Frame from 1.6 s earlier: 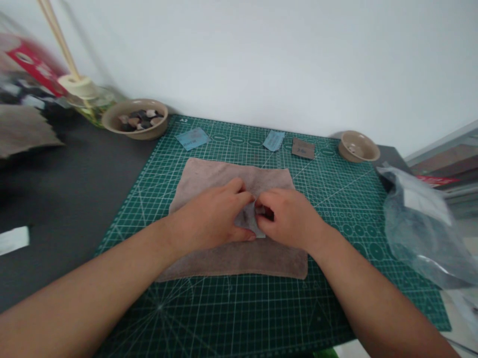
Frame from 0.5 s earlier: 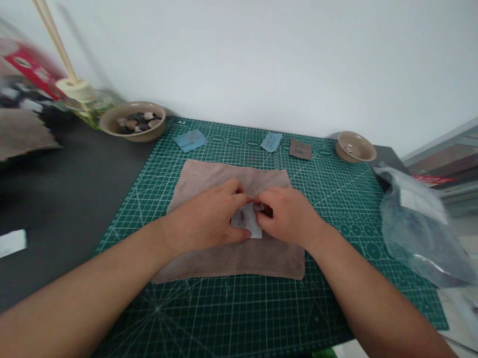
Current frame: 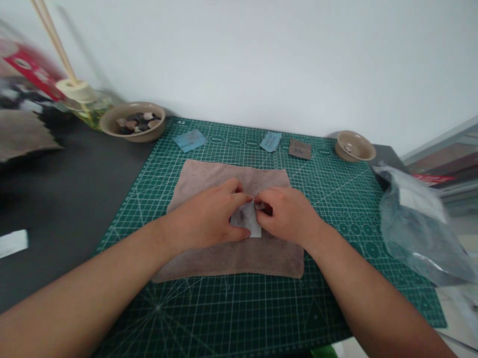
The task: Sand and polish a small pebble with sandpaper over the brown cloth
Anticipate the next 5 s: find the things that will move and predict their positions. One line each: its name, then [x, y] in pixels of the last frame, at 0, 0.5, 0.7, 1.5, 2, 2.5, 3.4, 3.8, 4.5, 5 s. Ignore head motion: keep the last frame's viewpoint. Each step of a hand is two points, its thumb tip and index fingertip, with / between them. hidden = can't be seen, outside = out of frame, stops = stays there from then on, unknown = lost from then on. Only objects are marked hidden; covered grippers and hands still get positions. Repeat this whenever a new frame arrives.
small grey-brown pebble: [260, 206] [253, 215] [254, 215] [261, 204] [259, 209] [252, 218] [258, 209] [257, 209] [254, 217] [252, 216]

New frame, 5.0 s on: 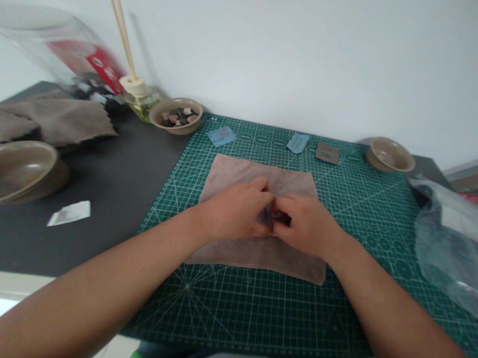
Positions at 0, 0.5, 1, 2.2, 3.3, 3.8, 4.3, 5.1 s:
small grey-brown pebble: [276, 214] [286, 204] [280, 213] [287, 206] [286, 204] [279, 214] [275, 214] [284, 207]

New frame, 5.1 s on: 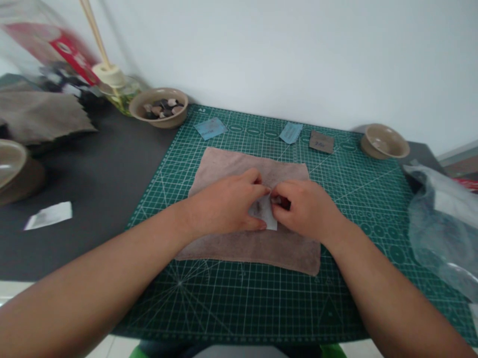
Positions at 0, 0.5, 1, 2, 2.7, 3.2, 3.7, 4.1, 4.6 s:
small grey-brown pebble: [277, 200] [278, 198] [271, 209] [279, 196] [269, 210] [275, 204] [280, 199] [269, 213] [272, 210]

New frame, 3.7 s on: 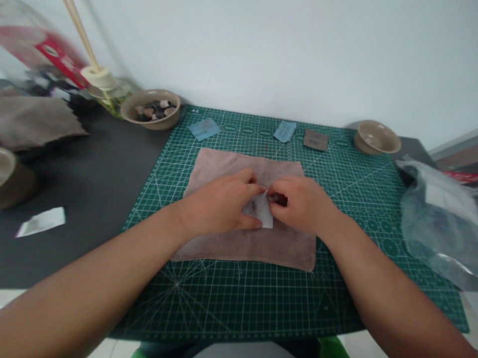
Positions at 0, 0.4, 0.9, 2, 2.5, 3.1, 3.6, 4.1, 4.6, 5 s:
small grey-brown pebble: [274, 198] [264, 212] [266, 209] [267, 209] [270, 204] [264, 211] [276, 185] [278, 184] [277, 192] [277, 195]
left hand: [258, 222]/[261, 201] [256, 222]/[261, 202] [257, 222]/[262, 202] [257, 222]/[260, 203] [257, 222]/[260, 203] [257, 223]/[261, 204] [268, 204]/[272, 186] [270, 199]/[271, 187] [269, 198]/[271, 192] [270, 202]/[271, 195]
right hand: [270, 208]/[269, 209] [268, 212]/[268, 214] [269, 210]/[269, 212] [270, 212]/[270, 214] [270, 211]/[271, 213] [268, 213]/[269, 215] [282, 186]/[274, 182] [287, 192]/[280, 178] [284, 201]/[282, 195] [285, 203]/[283, 200]

